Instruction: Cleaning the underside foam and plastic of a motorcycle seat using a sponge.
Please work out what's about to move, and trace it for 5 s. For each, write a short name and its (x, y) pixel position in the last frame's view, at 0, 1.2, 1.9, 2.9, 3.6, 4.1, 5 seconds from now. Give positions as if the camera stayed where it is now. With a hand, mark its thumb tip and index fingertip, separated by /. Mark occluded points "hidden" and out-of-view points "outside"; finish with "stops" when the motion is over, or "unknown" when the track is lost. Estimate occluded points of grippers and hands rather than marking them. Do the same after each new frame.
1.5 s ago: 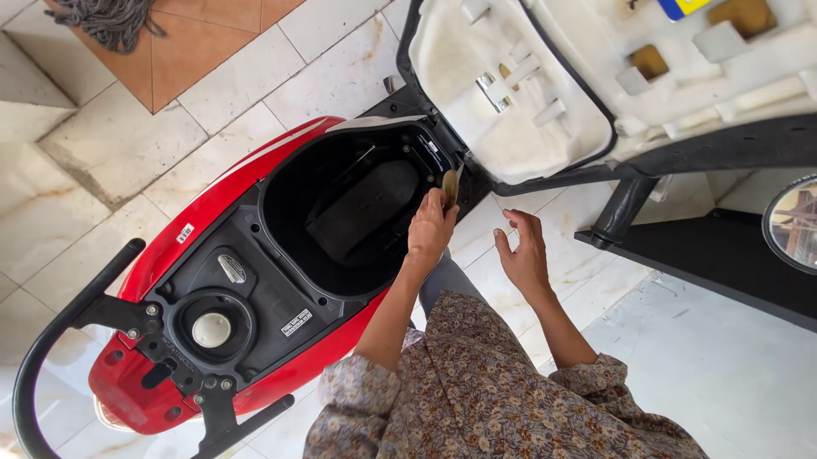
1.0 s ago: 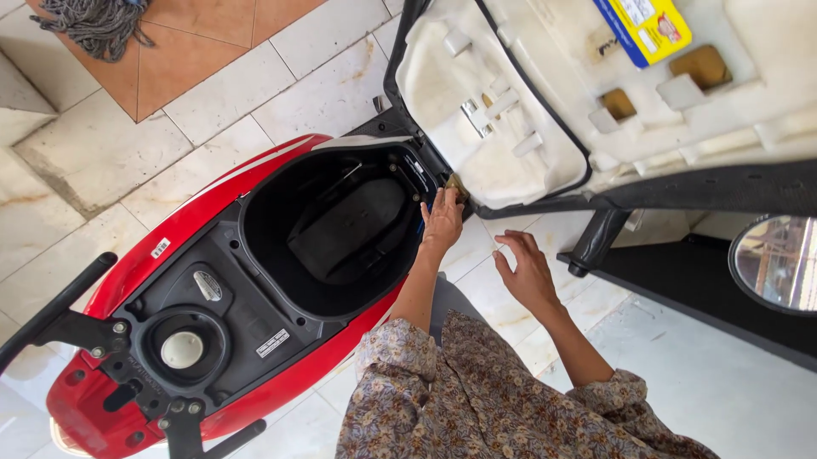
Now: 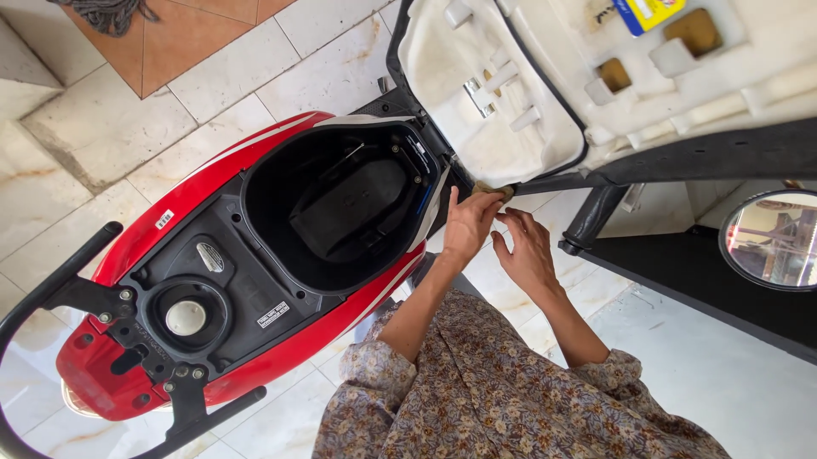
round olive-brown sponge: (488, 193) (481, 187) (500, 171) (477, 189) (502, 191) (492, 182) (500, 176)
left hand: (497, 205)/(499, 197) (476, 191)/(466, 189) (496, 192)/(502, 177) (477, 193)/(469, 184) (495, 197)/(501, 186) (484, 199)/(498, 180) (494, 199)/(508, 170)

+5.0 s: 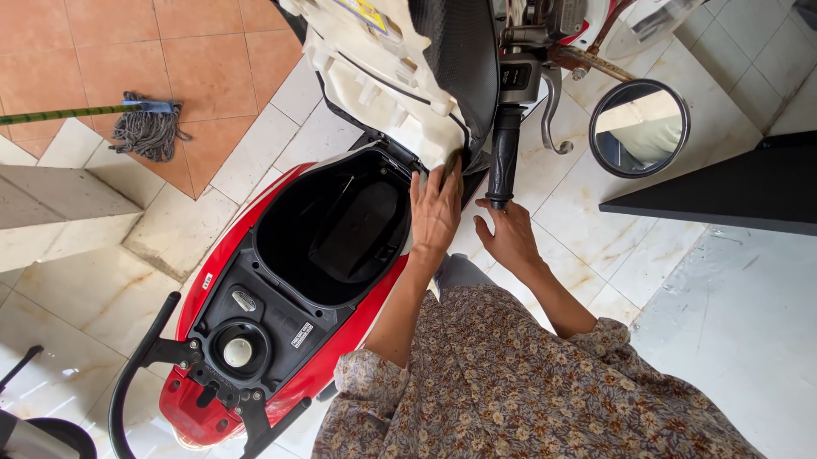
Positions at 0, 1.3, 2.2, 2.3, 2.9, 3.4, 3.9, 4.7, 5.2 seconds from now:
round olive-brown sponge: (452, 166) (414, 121) (417, 142) (398, 144) (383, 134) (399, 120) (342, 101) (337, 55) (376, 79)
left hand: (456, 189)/(456, 158) (409, 154)/(404, 105) (420, 139)/(412, 124) (402, 147)/(391, 130) (381, 136)/(370, 121) (396, 109)/(368, 84) (353, 121)/(325, 85) (366, 110)/(365, 50) (408, 120)/(367, 76)
right hand: (477, 220)/(479, 202) (447, 227)/(450, 201) (459, 218)/(461, 197) (459, 216)/(461, 195) (451, 200)/(459, 160) (449, 201)/(455, 162) stops

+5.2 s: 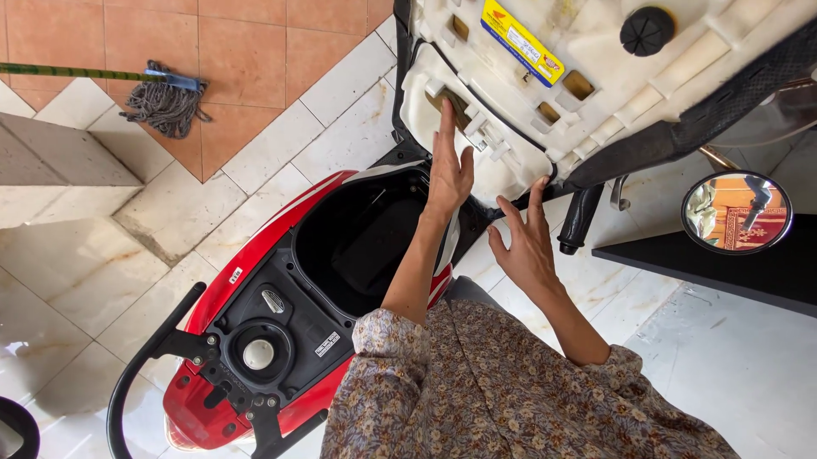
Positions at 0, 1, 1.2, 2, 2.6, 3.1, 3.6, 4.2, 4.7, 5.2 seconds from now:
round olive-brown sponge: (449, 106) (422, 117) (421, 119) (426, 112) (428, 129) (425, 120) (405, 106) (437, 125) (436, 120) (437, 137)
left hand: (467, 149)/(444, 103) (440, 139)/(413, 104) (442, 139)/(417, 104) (441, 144)/(441, 105) (431, 157)/(442, 130) (432, 148)/(441, 118) (422, 138)/(429, 102) (445, 152)/(455, 123) (440, 143)/(453, 115) (440, 164)/(453, 139)

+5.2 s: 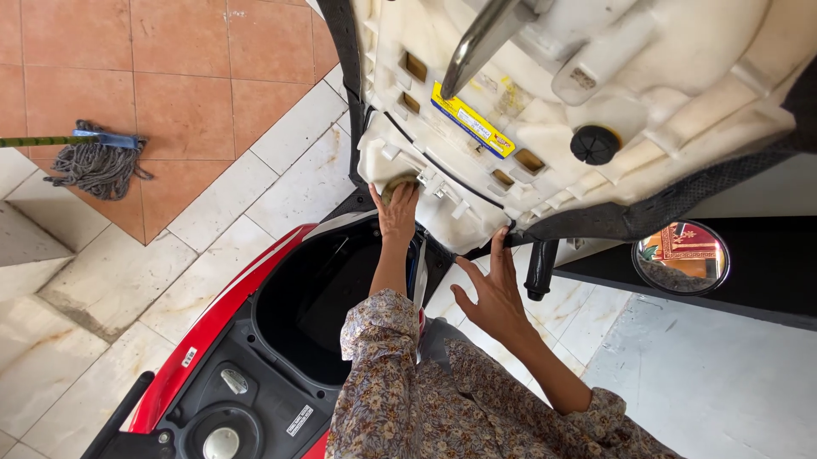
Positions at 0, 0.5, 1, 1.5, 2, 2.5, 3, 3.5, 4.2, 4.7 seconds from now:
round olive-brown sponge: (400, 186) (416, 196) (399, 190) (383, 188) (355, 187) (358, 153) (363, 126) (363, 158) (354, 167) (368, 166)
left hand: (405, 213)/(416, 187) (422, 229)/(441, 198) (403, 218)/(410, 189) (394, 213)/(399, 189) (355, 202)/(352, 186) (356, 155)/(359, 150) (356, 121)/(355, 116) (365, 165)/(362, 137) (356, 186)/(352, 163) (371, 189)/(367, 162)

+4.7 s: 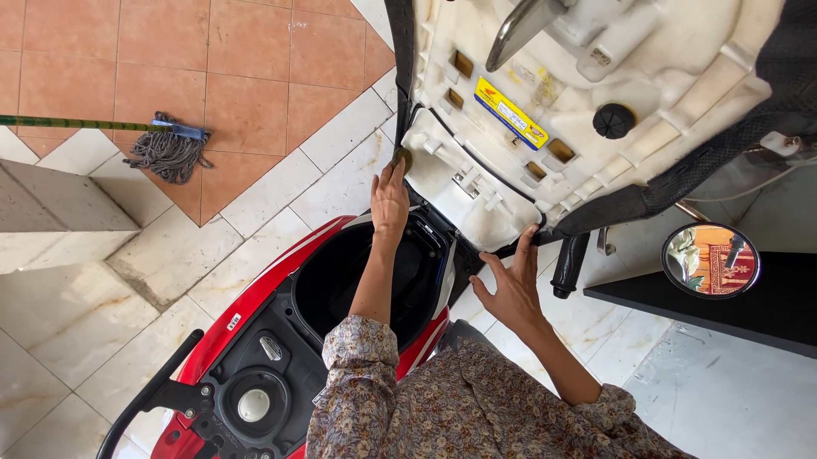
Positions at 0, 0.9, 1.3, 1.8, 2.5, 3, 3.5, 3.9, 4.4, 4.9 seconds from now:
round olive-brown sponge: (401, 161) (417, 152) (430, 141) (420, 170) (461, 164) (448, 186) (419, 178) (419, 156) (411, 171) (428, 190)
left hand: (401, 183)/(400, 157) (412, 171)/(420, 145) (423, 178)/(439, 148) (416, 196)/(418, 166) (450, 204)/(472, 172) (436, 214)/(446, 184) (421, 213)/(422, 176) (412, 187)/(426, 149) (415, 202)/(429, 173) (418, 201)/(425, 170)

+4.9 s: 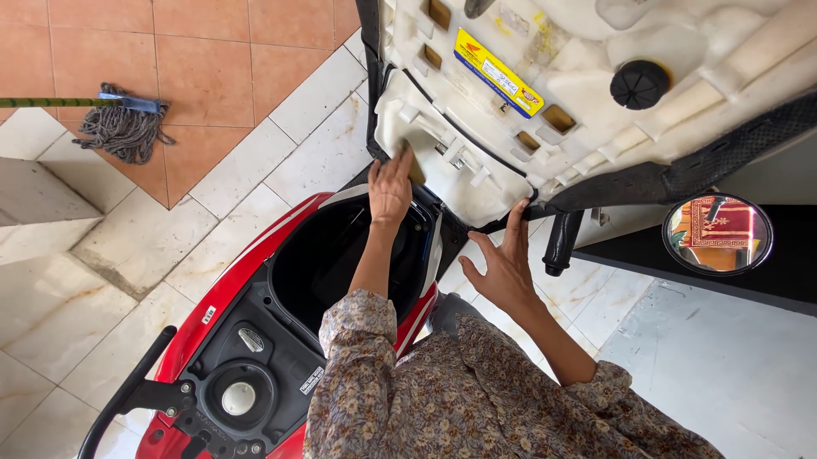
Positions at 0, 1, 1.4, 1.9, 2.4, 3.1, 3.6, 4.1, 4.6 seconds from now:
round olive-brown sponge: (412, 166) (438, 187) (458, 180) (447, 191) (463, 197) (474, 200) (470, 180) (472, 184) (462, 168)
left hand: (403, 178)/(408, 144) (438, 208)/(451, 181) (458, 199)/(471, 173) (450, 209)/(457, 182) (457, 219)/(469, 191) (474, 214)/(480, 188) (475, 191)/(465, 169) (475, 195)/(475, 181) (465, 168)/(462, 162)

